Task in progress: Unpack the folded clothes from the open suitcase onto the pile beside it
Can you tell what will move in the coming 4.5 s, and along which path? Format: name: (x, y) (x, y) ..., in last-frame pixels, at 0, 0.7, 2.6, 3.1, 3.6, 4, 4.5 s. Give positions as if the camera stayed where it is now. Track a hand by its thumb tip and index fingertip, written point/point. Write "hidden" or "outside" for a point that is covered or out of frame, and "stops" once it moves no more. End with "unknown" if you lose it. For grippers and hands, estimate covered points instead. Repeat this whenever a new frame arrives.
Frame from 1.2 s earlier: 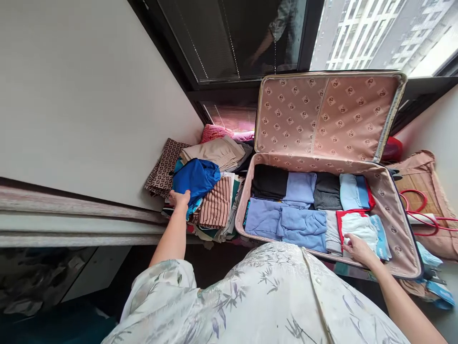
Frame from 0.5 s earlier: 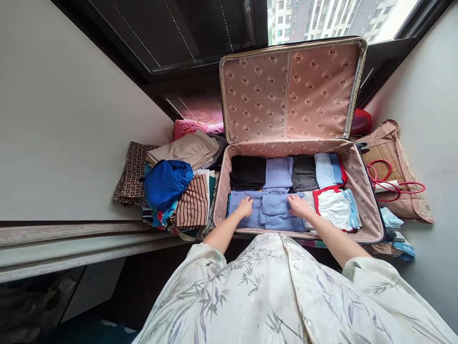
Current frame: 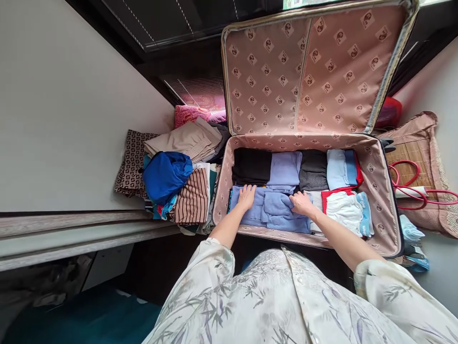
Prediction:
black folded garment: (252, 166) (252, 166) (170, 189) stops
periwinkle folded garment: (285, 211) (253, 206) (247, 215) (218, 153) (203, 147) stops
periwinkle folded garment: (245, 205) (245, 205) (231, 210) (210, 177) (210, 158) (206, 156) (206, 156)
left hand: (252, 200)/(256, 187) (253, 184)/(251, 190) (252, 209)/(257, 201) (207, 167)/(208, 157) (204, 148)/(196, 145) (226, 172)/(228, 164) (237, 213)/(242, 212)
right hand: (294, 208)/(290, 201) (261, 198)/(258, 192) (171, 183)/(183, 171) (255, 152)/(264, 139) (283, 185)/(285, 181) (281, 169)/(278, 161) (281, 164)/(277, 159)

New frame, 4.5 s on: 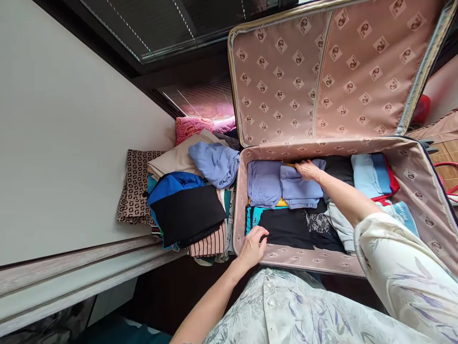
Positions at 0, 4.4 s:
periwinkle folded trousers: (302, 183) (204, 170)
light gray garment: (342, 227) (391, 225)
left hand: (264, 239)/(269, 236) (378, 231)/(360, 217)
right hand: (301, 174)/(294, 168) outside

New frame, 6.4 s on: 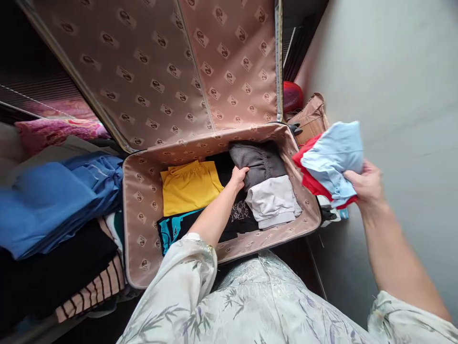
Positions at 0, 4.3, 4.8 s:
light blue and red garment: (331, 162) (338, 201) (338, 201)
dark gray garment: (256, 161) (294, 186) (272, 203)
left hand: (249, 169)/(246, 163) (179, 187)/(180, 186) unknown
right hand: (341, 170)/(339, 162) (300, 196)/(298, 181) (280, 205)/(278, 191)

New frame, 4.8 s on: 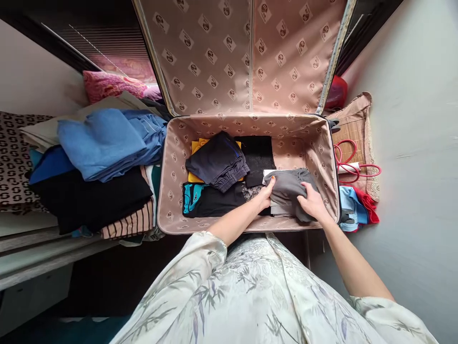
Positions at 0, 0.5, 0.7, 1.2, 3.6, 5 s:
dark gray garment: (292, 192) (292, 187) (294, 185) (302, 184) (27, 188) (38, 190)
light gray garment: (268, 178) (272, 178) (274, 177) (278, 177) (75, 167) (82, 166)
navy shorts with blue stripe: (218, 161) (218, 161) (218, 161) (218, 161) (218, 164) (211, 203)
right hand: (300, 196)/(299, 183) (288, 211)/(279, 196) (287, 212)/(282, 195) (303, 208)/(300, 191) (237, 177)/(240, 172) (219, 218)/(216, 198)

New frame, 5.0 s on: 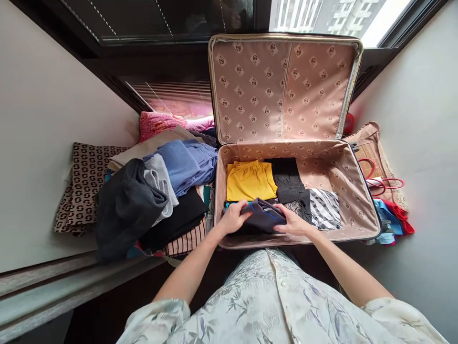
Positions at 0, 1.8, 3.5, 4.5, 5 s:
navy shorts with blue stripe: (261, 216) (371, 196) (329, 186) (253, 202) (257, 194)
yellow shorts: (250, 181) (243, 144) (253, 137) stops
left hand: (251, 213)/(248, 213) (212, 121)/(220, 121) (286, 198)/(281, 195) (246, 226)/(248, 206) (258, 229)/(261, 212)
right hand: (276, 228)/(268, 211) (364, 197)/(362, 191) (320, 185)/(314, 187) (269, 197)/(270, 195) (278, 167)/(283, 166)

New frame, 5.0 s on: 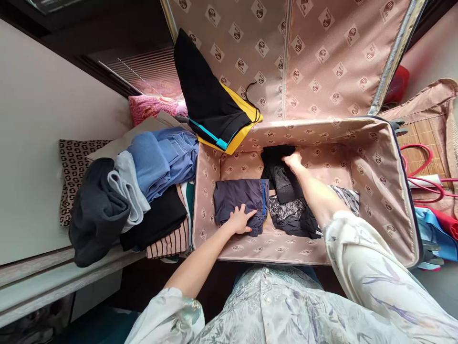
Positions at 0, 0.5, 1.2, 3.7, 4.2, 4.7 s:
black shorts with turquoise trim: (208, 97) (208, 97) (208, 97) (262, 221) (256, 168) (255, 170)
black lace garment: (281, 170) (299, 154) (292, 160) stops
left hand: (251, 230)/(257, 210) (275, 185)/(269, 165) (275, 189)/(276, 173) (218, 214)/(224, 198) (230, 176)/(219, 160) (243, 166)/(237, 156)
right hand: (280, 157)/(287, 155) (287, 181)/(288, 175) unknown

